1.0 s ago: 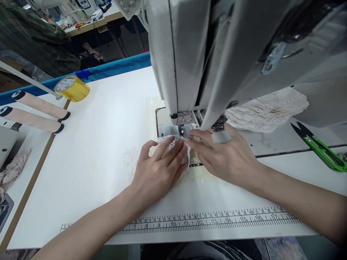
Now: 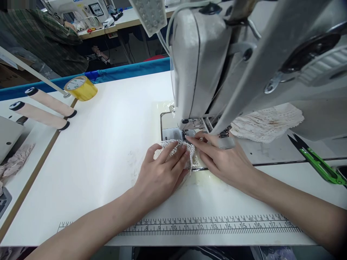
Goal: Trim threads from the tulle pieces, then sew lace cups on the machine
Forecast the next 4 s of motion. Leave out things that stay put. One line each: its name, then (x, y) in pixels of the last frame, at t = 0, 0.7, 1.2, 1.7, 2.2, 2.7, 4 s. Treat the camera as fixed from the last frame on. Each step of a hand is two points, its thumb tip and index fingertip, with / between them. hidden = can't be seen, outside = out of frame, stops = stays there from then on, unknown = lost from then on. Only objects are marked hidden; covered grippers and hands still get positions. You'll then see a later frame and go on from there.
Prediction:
right hand: (200, 147)/(188, 138) (201, 149)/(190, 144) (203, 147)/(194, 145) (202, 147)/(193, 143) (201, 147)/(185, 136) (205, 147)/(190, 141) unknown

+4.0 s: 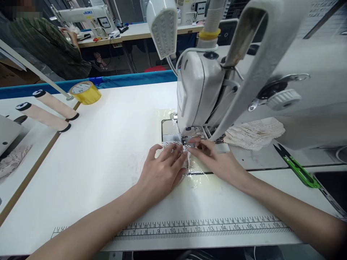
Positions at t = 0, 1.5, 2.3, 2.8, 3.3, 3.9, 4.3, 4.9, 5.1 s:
pale pink lace cup: (175, 153) (177, 178) (180, 157) (180, 155) (179, 153) (179, 150) (180, 148) (180, 152) (181, 154)
left hand: (185, 165)/(188, 152) (187, 161)/(187, 148) (186, 170)/(185, 158) (189, 170)/(188, 153) (189, 166)/(187, 149) (189, 166)/(187, 148) (188, 165)/(185, 148) (169, 171)/(177, 170) (168, 155)/(177, 160)

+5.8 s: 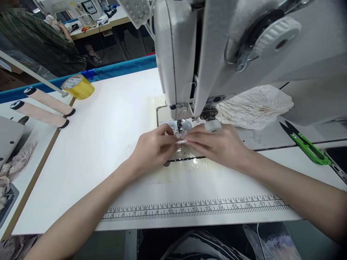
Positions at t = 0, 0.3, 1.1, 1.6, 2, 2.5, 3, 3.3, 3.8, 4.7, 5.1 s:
pale pink lace cup: (179, 138) (174, 136) (172, 131) (172, 131) (170, 128) (168, 125) (169, 123) (169, 125) (180, 142) (186, 140) (188, 138)
left hand: (177, 142)/(181, 143) (176, 151)/(185, 144) (178, 147)/(183, 139) (178, 151)/(182, 142) (177, 146)/(181, 138) (176, 142)/(180, 134) (175, 142)/(180, 134) (166, 135)/(171, 128) (167, 140)/(179, 134) (174, 148)/(186, 139) (175, 147)/(186, 138)
right hand: (189, 139)/(186, 139) (194, 141)/(189, 147) (189, 139)/(184, 138) (188, 143)/(186, 141) (187, 141)/(185, 136) (187, 139)/(186, 135) (187, 139)/(185, 135) (187, 144)/(176, 142) (189, 150)/(186, 153) (194, 134)/(190, 132) (197, 134)/(195, 137)

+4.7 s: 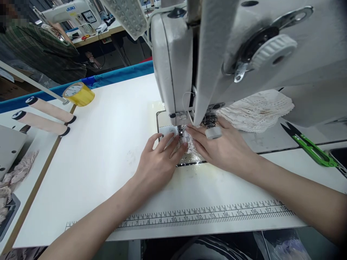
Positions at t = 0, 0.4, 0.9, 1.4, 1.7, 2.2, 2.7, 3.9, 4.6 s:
pale pink lace cup: (187, 145) (188, 144) (188, 138) (188, 136) (187, 134) (186, 133) (185, 131) (189, 140) (120, 175)
left hand: (175, 153)/(187, 144) (176, 153)/(187, 144) (177, 155)/(185, 150) (178, 155)/(185, 151) (177, 152)/(184, 147) (174, 151)/(181, 143) (172, 146)/(180, 135) (176, 152)/(184, 138) (108, 157)/(109, 157)
right hand: (195, 139)/(191, 137) (197, 139)/(195, 142) (199, 146)/(186, 144) (197, 146)/(189, 148) (200, 143)/(188, 143) (199, 142)/(188, 143) (201, 141)/(186, 139) (194, 153)/(183, 153) (120, 154)/(127, 156)

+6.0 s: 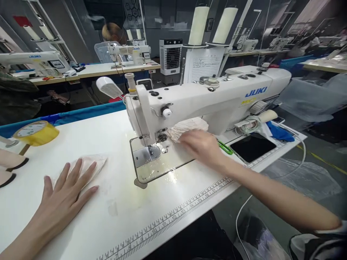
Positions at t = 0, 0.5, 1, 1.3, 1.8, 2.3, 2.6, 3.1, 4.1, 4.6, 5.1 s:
pale pink lace cup: (87, 172) (79, 175) stops
pale pink lace cup: (187, 128) (182, 131) (150, 197) (153, 189) (157, 184) (156, 185) (156, 184) (165, 186) (161, 170) (162, 168) (159, 166)
left hand: (89, 184)/(93, 164) (138, 168)/(142, 160) (154, 176)/(150, 178) (152, 173)/(144, 174) (145, 172)/(145, 174) (147, 172)/(145, 176) (146, 175)/(148, 173) (154, 175)/(153, 178) (159, 173)/(155, 160) (159, 171)/(155, 158) (157, 170)/(154, 156)
right hand: (181, 142)/(177, 144) (184, 130)/(186, 131) (152, 192)/(150, 190) (156, 170)/(158, 172) (159, 169)/(155, 167) (159, 169)/(150, 170) (163, 172)/(153, 178) (157, 165)/(156, 169) (159, 159)/(158, 154) (162, 156)/(157, 152) (164, 153)/(156, 147)

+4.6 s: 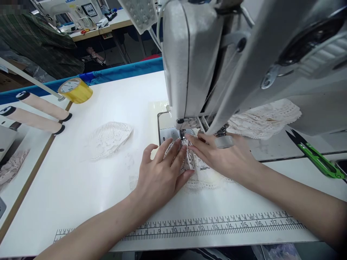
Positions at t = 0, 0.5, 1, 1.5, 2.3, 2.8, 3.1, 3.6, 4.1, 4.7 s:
pale pink lace cup: (195, 163) (191, 158) (186, 151) (187, 142) (190, 156) (188, 149) (187, 145) (185, 141) (183, 145) (181, 138)
left hand: (190, 166)/(187, 147) (188, 163)/(186, 143) (175, 166)/(177, 169) (179, 147)/(178, 157) (180, 171)/(190, 160) (179, 158)/(186, 149) (178, 153)/(185, 145) (182, 139)/(183, 150) (182, 164)/(188, 153) (182, 157)/(184, 146)
right hand: (197, 145)/(189, 137) (200, 141)/(190, 131) (203, 162)/(205, 169) (202, 142)/(197, 144) (206, 156)/(192, 161) (202, 145)/(192, 148) (201, 142)/(191, 144) (192, 138)/(192, 139) (196, 151)/(189, 152) unknown

